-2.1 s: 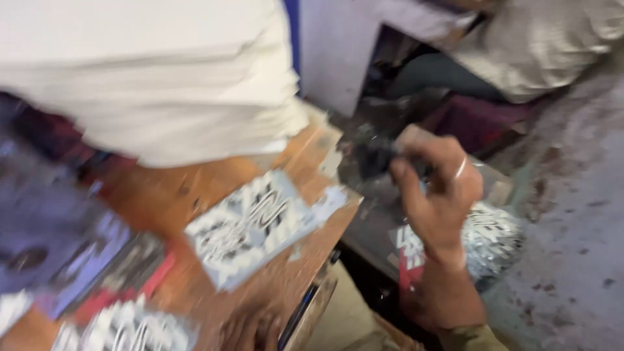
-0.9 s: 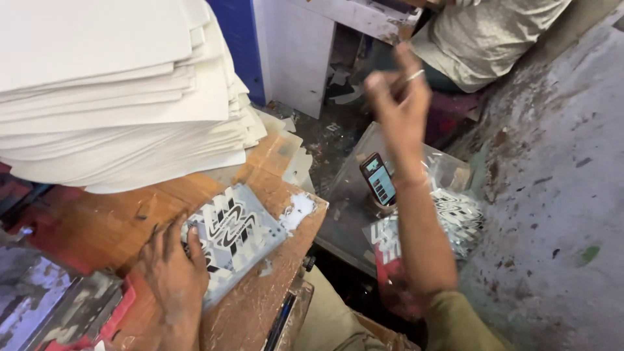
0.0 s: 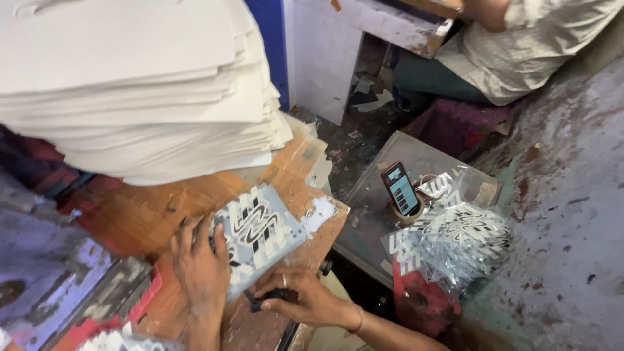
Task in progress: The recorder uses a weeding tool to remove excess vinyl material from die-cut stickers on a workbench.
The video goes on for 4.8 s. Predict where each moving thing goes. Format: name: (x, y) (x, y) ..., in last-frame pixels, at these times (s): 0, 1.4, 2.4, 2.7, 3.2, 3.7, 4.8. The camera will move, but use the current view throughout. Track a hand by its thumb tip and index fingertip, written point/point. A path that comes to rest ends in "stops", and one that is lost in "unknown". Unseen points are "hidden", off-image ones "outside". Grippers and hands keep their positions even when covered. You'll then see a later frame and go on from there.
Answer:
small black weeding tool: (267, 297) (216, 213) (290, 219) (322, 224) (332, 243) (344, 227) (255, 199)
clear sheet with black-and-white stickers: (253, 234) (253, 234) (253, 234) (253, 234) (236, 263) (245, 233) (245, 233)
left hand: (220, 226)/(211, 215) (215, 226)/(201, 213) (208, 277)/(167, 252) (223, 234)/(205, 214) (267, 251)/(297, 244) (281, 285)/(260, 263) (221, 234)/(202, 212)
right hand: (267, 299)/(261, 288) (223, 214)/(221, 210) (295, 224)/(291, 212) (327, 227)/(324, 215) (341, 249)/(338, 236) (349, 229)/(347, 217) (260, 222)/(258, 217)

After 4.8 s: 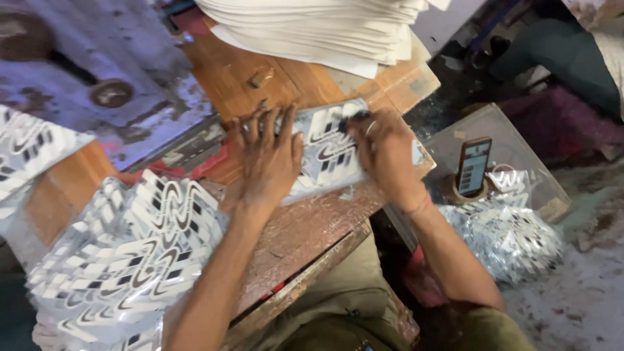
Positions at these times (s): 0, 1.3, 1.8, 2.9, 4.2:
small black weeding tool: (353, 122) (377, 229) (374, 232) (376, 214) (308, 114)
clear sheet with black-and-white stickers: (317, 149) (319, 152) (222, 218) (124, 257) (124, 257)
left hand: (301, 142)/(292, 112) (300, 137)/(297, 108) (186, 211)/(189, 185) (87, 239)/(89, 214) (297, 143)/(292, 116)
right hand: (348, 148)/(347, 142) (387, 235)/(383, 223) (388, 237)/(383, 226) (388, 213)/(384, 202) (315, 129)/(318, 124)

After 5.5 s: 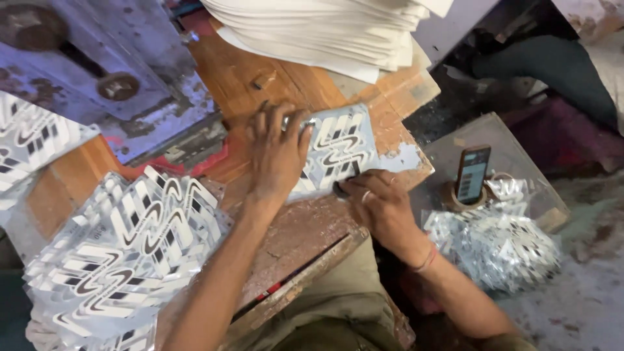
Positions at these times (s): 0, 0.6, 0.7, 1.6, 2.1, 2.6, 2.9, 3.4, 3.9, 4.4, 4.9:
small black weeding tool: (344, 187) (314, 137) (319, 138) (362, 148) (316, 125) (360, 187) (386, 223) (381, 162) (402, 209) (413, 216) (404, 194)
clear sheet with black-and-white stickers: (320, 153) (320, 153) (320, 153) (320, 153) (320, 153) (320, 153) (260, 188) (134, 250) stops
left hand: (310, 132)/(302, 113) (294, 143)/(300, 115) (300, 136)/(301, 118) (317, 124)/(305, 102) (298, 142)/(309, 113) (301, 136)/(305, 119) (222, 191)/(234, 172) (294, 150)/(275, 115) (284, 140)/(280, 133) (349, 181)/(343, 170) (348, 185)/(338, 155)
right hand: (353, 190)/(347, 179) (317, 147)/(314, 140) (316, 198)/(311, 191) (359, 155)/(361, 145) (320, 137)/(322, 132) (321, 149)/(323, 148) (385, 240)/(383, 231) (382, 170)/(388, 159) (406, 211)/(408, 204) (415, 218)/(417, 211) (410, 199)/(414, 193)

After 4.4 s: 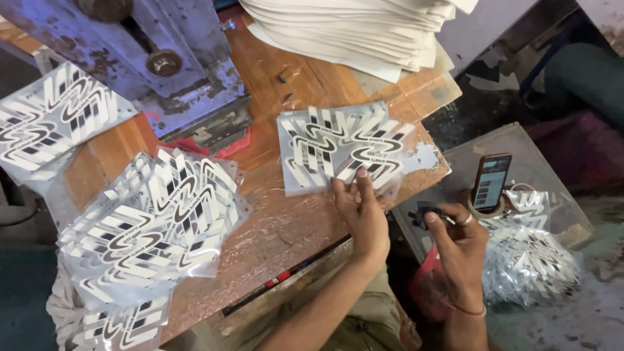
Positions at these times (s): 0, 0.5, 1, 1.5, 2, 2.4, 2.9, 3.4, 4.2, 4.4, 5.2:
small black weeding tool: (427, 214) (420, 191) (395, 146) (367, 90) (373, 227) (421, 196) (380, 156) (349, 129) (400, 207) (410, 188) (336, 147)
clear sheet with black-and-white stickers: (346, 149) (342, 138) (342, 138) (342, 138) (345, 139) (166, 214) (143, 212) (143, 212) (143, 212) hidden hidden
clear sheet with black-and-white stickers: hidden hidden hidden hidden hidden (336, 142) (336, 142) (336, 142) (265, 197) (161, 219) (152, 222)
left hand: (364, 171)/(359, 161) (362, 176)/(355, 145) (343, 121)/(337, 103) (340, 122)/(337, 104) (336, 121)/(330, 112) (131, 218)/(124, 201) (333, 124)/(321, 99) (330, 130)/(325, 110) (229, 179)/(233, 164) (148, 211)/(137, 195) (329, 134)/(322, 112)
right hand: (429, 216)/(432, 209) (425, 196)/(430, 190) (389, 151)/(396, 149) (362, 101)/(371, 101) (372, 228)/(372, 219) (430, 197)/(428, 182) (382, 155)/(385, 145) (350, 134)/(355, 132) (411, 216)/(408, 205) (419, 194)/(419, 182) (344, 147)/(345, 143)

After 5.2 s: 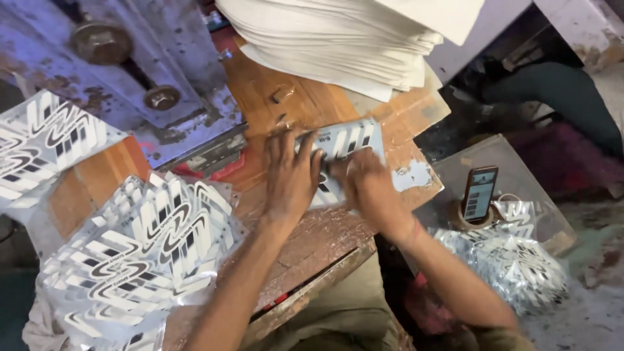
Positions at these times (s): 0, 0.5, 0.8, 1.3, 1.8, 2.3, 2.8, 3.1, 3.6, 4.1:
small black weeding tool: (331, 167) (349, 248) (394, 209) (361, 176) (324, 123) (397, 231) (365, 149) (365, 135) (320, 182) (396, 197)
clear sheet with black-and-white stickers: (327, 164) (325, 182) (175, 245) (160, 248) (160, 248) (160, 248) hidden hidden hidden hidden
clear sheet with black-and-white stickers: hidden hidden (327, 164) (327, 164) (327, 164) (200, 258) (144, 250) (144, 250) (144, 250) hidden
clear sheet with black-and-white stickers: hidden hidden hidden hidden hidden (324, 160) (324, 160) (324, 160) (324, 160) (168, 239)
left hand: (323, 154)/(316, 133) (296, 171)/(304, 160) (162, 235)/(150, 208) (325, 148)/(313, 123) (309, 156)/(312, 125) (171, 247)/(183, 224) (320, 150)/(302, 116) (318, 148)/(306, 122) (304, 149)/(304, 130) (161, 232)/(135, 189)
right hand: (339, 167)/(339, 163) (359, 242)/(353, 232) (406, 215)/(406, 203) (368, 177)/(370, 172) (329, 130)/(333, 129) (406, 236)/(402, 227) (368, 161)/(369, 155) (358, 156)/(360, 153) (330, 193)/(330, 188) (404, 200)/(405, 190)

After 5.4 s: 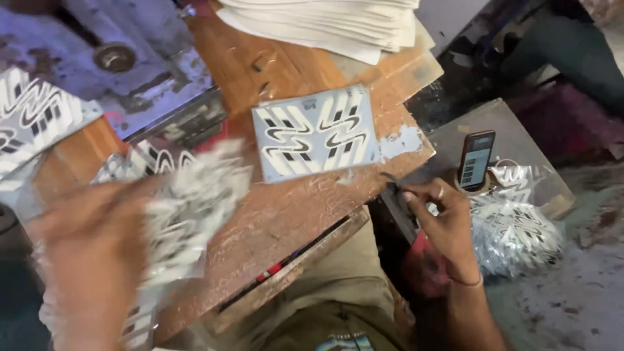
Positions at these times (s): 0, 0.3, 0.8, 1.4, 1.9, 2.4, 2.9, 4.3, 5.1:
small black weeding tool: (397, 193) (366, 138) (335, 147) (349, 228) (362, 145) (357, 134) (307, 150) (193, 192) (229, 240)
clear sheet with black-and-white stickers: (185, 210) (137, 240) (137, 240) (137, 240) (137, 240) (137, 240) (137, 240) (137, 240) hidden
clear sheet with black-and-white stickers: (315, 134) (315, 134) (315, 134) (301, 167) (58, 236) (58, 236) (58, 236) (63, 199) (169, 236)
left hand: (152, 213)/(174, 180) (284, 174)/(264, 134) (308, 134)/(299, 110) (262, 177)/(268, 163) (277, 173)/(261, 135) (312, 140)/(297, 110) (301, 140)/(292, 112) (19, 232)/(11, 235) (115, 267)/(88, 251)
right hand: (402, 206)/(401, 202) (373, 153)/(377, 143) (341, 137)/(343, 134) (356, 224)/(349, 213) (366, 148)/(370, 140) (357, 149)/(361, 151) (313, 151)/(317, 149) (197, 187)/(200, 186) (233, 233)/(228, 232)

